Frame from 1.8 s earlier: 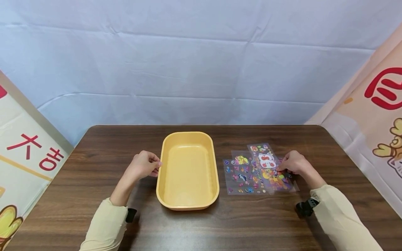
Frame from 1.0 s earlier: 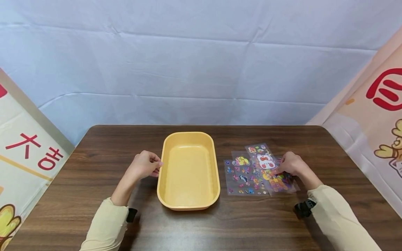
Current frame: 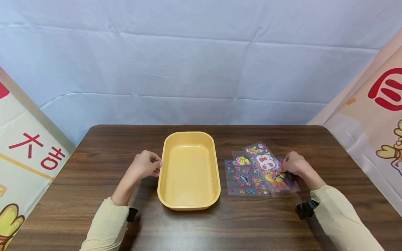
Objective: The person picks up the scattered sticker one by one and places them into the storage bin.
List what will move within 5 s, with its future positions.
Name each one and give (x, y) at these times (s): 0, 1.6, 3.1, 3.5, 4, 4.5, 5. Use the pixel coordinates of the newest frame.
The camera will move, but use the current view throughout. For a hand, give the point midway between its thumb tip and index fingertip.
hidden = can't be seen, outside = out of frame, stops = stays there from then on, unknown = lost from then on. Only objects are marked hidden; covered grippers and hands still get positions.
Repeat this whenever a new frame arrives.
clear sticker sheet with white bunny: (269, 168) (268, 166) (266, 162) (265, 160) (264, 156) (262, 153) (259, 151)
right hand: (286, 168) (285, 168) (285, 165) (284, 162) (282, 158) (280, 154) (277, 152)

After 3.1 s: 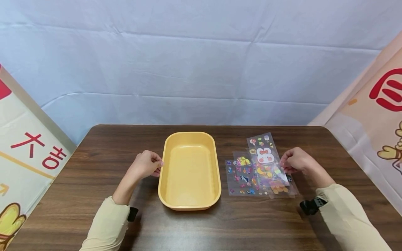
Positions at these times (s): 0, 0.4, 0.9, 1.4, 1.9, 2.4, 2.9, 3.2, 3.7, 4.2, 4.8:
clear sticker sheet with white bunny: (267, 162) (266, 160) (264, 156) (262, 153) (260, 151) (256, 150) (252, 149) (250, 149) (247, 149) (244, 145) (240, 142)
right hand: (286, 165) (285, 162) (283, 158) (281, 155) (278, 152) (274, 150) (270, 150) (268, 150) (266, 149) (264, 145) (259, 142)

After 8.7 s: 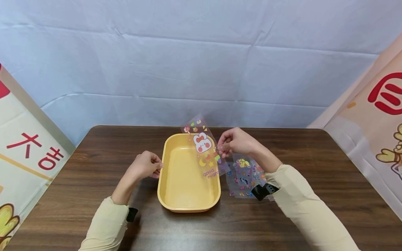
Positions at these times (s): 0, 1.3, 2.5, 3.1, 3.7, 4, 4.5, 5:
clear sticker sheet with white bunny: (204, 148) (194, 153) (192, 170) (189, 179) stops
right hand: (223, 148) (212, 153) (203, 161) (205, 159) (207, 159) (209, 158) (214, 158) (219, 156)

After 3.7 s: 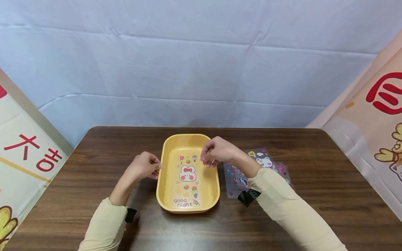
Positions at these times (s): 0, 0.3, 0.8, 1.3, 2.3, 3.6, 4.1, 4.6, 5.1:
right hand: (206, 159) (208, 158) (212, 158) (217, 157) (235, 153) (260, 153) (270, 156) (275, 160) (278, 163)

